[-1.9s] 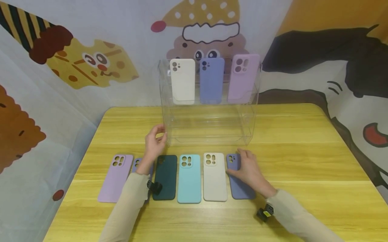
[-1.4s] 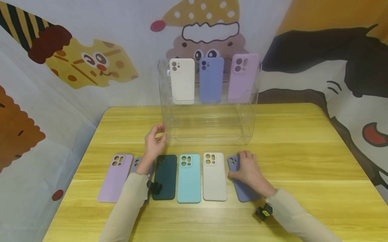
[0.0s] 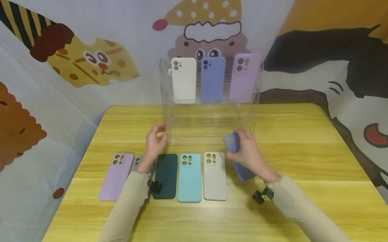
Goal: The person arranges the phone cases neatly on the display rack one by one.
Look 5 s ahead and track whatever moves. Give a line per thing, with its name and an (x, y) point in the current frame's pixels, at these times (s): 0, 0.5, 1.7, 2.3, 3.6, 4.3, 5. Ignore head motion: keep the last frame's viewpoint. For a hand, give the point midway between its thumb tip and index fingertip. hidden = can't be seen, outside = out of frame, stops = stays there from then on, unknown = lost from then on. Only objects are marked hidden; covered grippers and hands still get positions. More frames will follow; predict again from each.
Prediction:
periwinkle blue phone case: (239, 157) (228, 142) (188, 101) (183, 98) (182, 105) stops
right hand: (233, 142) (221, 127) (185, 87) (180, 85) (176, 93) (178, 94) (192, 109)

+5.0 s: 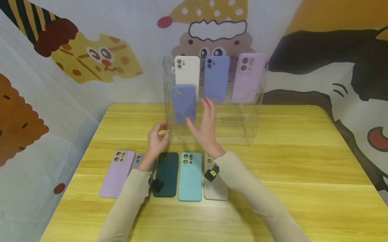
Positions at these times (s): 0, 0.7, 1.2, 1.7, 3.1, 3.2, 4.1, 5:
cream phone case with large camera holes: (216, 177) (216, 177) (216, 177) (216, 176) (222, 177) (222, 176) (223, 177) (226, 172)
right hand: (195, 108) (202, 139) (208, 154) (209, 159) (210, 161) (210, 159) (211, 161) (214, 156)

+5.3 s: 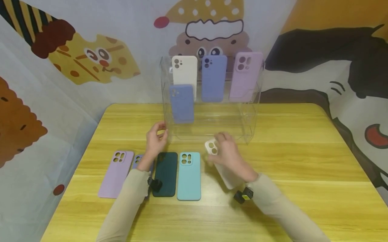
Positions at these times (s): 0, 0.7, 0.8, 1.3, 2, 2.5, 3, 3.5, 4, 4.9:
cream phone case with large camera holes: (222, 164) (216, 120) (214, 113) (209, 93) (208, 102) stops
right hand: (212, 145) (212, 102) (212, 94) (210, 75) (206, 86) (206, 85) (209, 87) (234, 94) (257, 92) (260, 93)

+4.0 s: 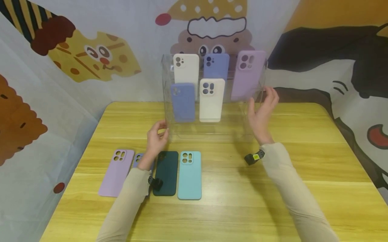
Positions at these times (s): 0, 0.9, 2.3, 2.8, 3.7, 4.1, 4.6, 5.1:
lilac phone case: (116, 173) (116, 173) (119, 173) (120, 173) (121, 170) (132, 162) (143, 154) (159, 147)
left hand: (168, 126) (168, 125) (123, 152) (124, 155) (125, 152) (135, 144) (147, 137) (164, 130)

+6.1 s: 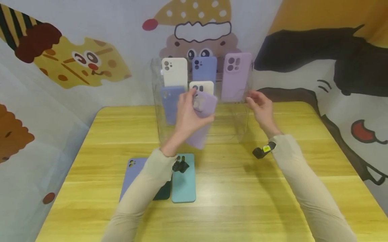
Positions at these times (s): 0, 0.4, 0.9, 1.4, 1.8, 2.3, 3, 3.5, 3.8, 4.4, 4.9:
lilac phone case: (201, 121) (224, 103) (235, 89) (235, 95) (234, 99) (232, 102) stops
left hand: (205, 101) (226, 83) (241, 69) (240, 76) (240, 81) (239, 86) (236, 87) (221, 94) (207, 101) (181, 111) (157, 125)

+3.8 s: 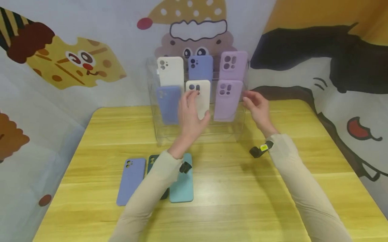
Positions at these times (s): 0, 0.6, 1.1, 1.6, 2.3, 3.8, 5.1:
periwinkle blue phone case: (131, 182) (131, 182) (131, 182) (131, 182) (131, 181) (136, 172) (168, 135)
left hand: (203, 100) (177, 111) (154, 125) (136, 147) (136, 164) (141, 155) (171, 118)

